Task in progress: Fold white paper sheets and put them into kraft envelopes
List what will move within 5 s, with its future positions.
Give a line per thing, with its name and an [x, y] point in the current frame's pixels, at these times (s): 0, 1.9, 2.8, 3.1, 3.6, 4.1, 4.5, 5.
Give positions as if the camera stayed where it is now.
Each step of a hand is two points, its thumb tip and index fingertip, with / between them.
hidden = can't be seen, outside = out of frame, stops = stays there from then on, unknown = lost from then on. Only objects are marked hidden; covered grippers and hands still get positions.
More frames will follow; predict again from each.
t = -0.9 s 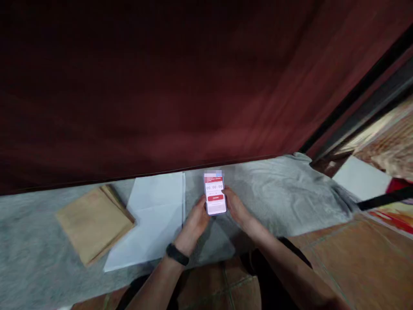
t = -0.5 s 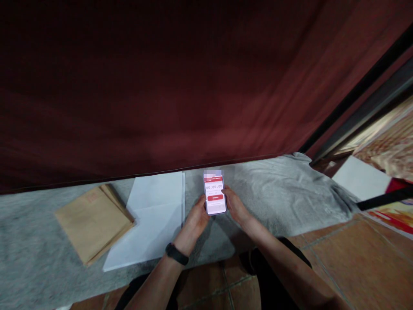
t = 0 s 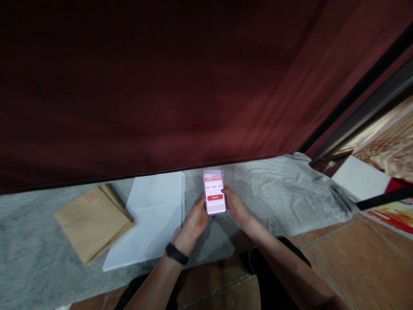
smartphone in lavender case: [214, 193] hidden [272, 188] stops
white paper sheet: [154, 215] [154, 215] [154, 215] [154, 215] [144, 214] [186, 202] [217, 205] [220, 204]

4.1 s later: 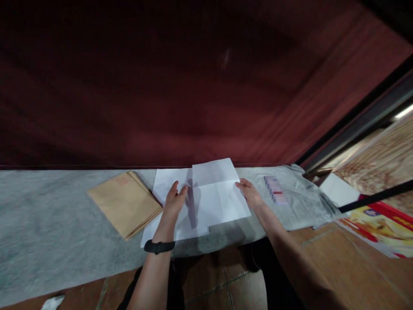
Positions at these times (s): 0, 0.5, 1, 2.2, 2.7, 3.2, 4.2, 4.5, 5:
white paper sheet: [218, 190] [237, 198] [238, 197] [234, 201] [235, 199] [235, 201] [238, 200] [239, 200] [248, 190]
left hand: [186, 186]/[177, 181] [218, 194]/[209, 186] [226, 192]/[219, 191] [214, 196]/[211, 189] [237, 212]/[234, 200] [220, 203]/[216, 194] [230, 236]/[235, 222] [227, 237]/[238, 221] [235, 188]/[227, 189]
right hand: [235, 184]/[236, 185] [253, 192]/[251, 193] unknown

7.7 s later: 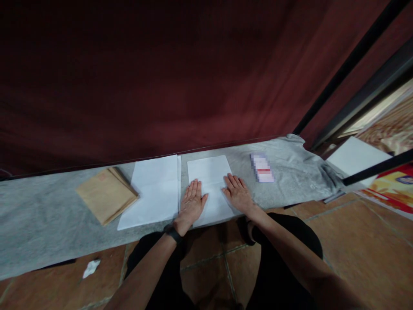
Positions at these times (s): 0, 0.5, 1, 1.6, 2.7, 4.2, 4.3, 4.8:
left hand: [206, 196]/[200, 183] [217, 204]/[215, 190] [207, 205]/[200, 191] [206, 176]/[205, 166] [207, 171]/[206, 162] [207, 189]/[203, 179] [210, 199]/[207, 185] [202, 219]/[213, 206]
right hand: [224, 190]/[226, 178] [221, 196]/[219, 183] [225, 191]/[227, 179] [209, 175]/[209, 167] [210, 168]/[210, 161] [227, 182]/[229, 171] [228, 183]/[230, 171] [224, 199]/[218, 189]

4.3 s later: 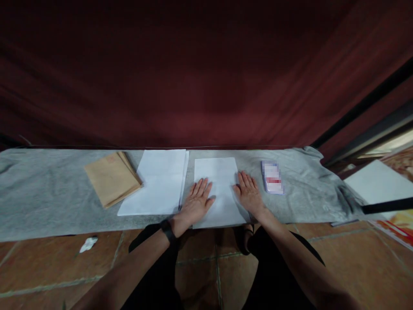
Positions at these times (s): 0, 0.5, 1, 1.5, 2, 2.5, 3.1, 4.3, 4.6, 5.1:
white paper sheet: [217, 189] [218, 188] [218, 184] [218, 178] stops
left hand: [213, 201]/[211, 186] [202, 220]/[215, 209] [200, 205]/[199, 208] [200, 185]/[198, 187] [202, 169]/[199, 173] [198, 174]/[196, 171] [199, 174]/[196, 169] [217, 175]/[214, 165] [222, 172]/[218, 162] [208, 174]/[204, 164]
right hand: [234, 187]/[237, 175] [227, 204]/[222, 192] [244, 206]/[237, 203] [242, 183]/[246, 191] [240, 173]/[240, 177] [239, 173]/[240, 175] [215, 177]/[218, 166] [227, 173]/[229, 164] [227, 173]/[229, 165] [222, 172]/[224, 163]

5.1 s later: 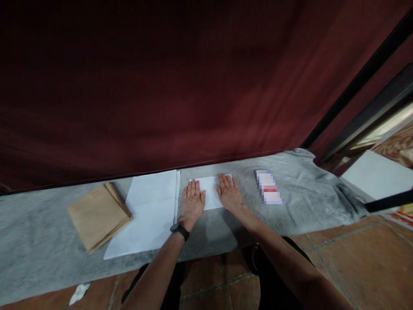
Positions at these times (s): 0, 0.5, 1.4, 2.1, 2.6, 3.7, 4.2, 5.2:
left hand: [202, 193]/[197, 182] [201, 193]/[196, 182] [212, 212]/[212, 197] [208, 199]/[203, 186] [207, 192]/[205, 181] [211, 205]/[209, 192] [206, 197]/[201, 185] [202, 191]/[196, 180]
right hand: [216, 188]/[218, 178] [216, 190]/[217, 179] [212, 210]/[213, 194] [227, 194]/[231, 182] [214, 189]/[216, 179] [217, 203]/[219, 188] [222, 193]/[224, 181] [220, 185]/[225, 175]

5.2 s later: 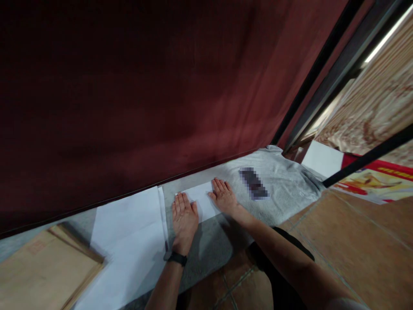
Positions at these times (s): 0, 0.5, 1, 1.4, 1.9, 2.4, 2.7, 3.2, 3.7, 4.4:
white paper sheet: [202, 201] [201, 202] [203, 201] [203, 201] [204, 196] [201, 205] [197, 218] [201, 221] [207, 186] [203, 207]
left hand: [192, 204]/[184, 193] [192, 206]/[183, 196] [204, 216]/[194, 204] [203, 211]/[190, 201] [198, 205]/[188, 195] [170, 193]/[171, 184] [215, 214]/[220, 204] [189, 202]/[185, 190] [178, 190]/[180, 188] [195, 206]/[195, 202]
right hand: [209, 193]/[212, 181] [218, 196]/[220, 184] [217, 209]/[216, 195] [225, 195]/[224, 189] [222, 188]/[222, 190] [215, 220]/[209, 223] [209, 248]/[205, 249] [214, 244]/[209, 245] [234, 190]/[228, 190] [216, 198]/[209, 198]

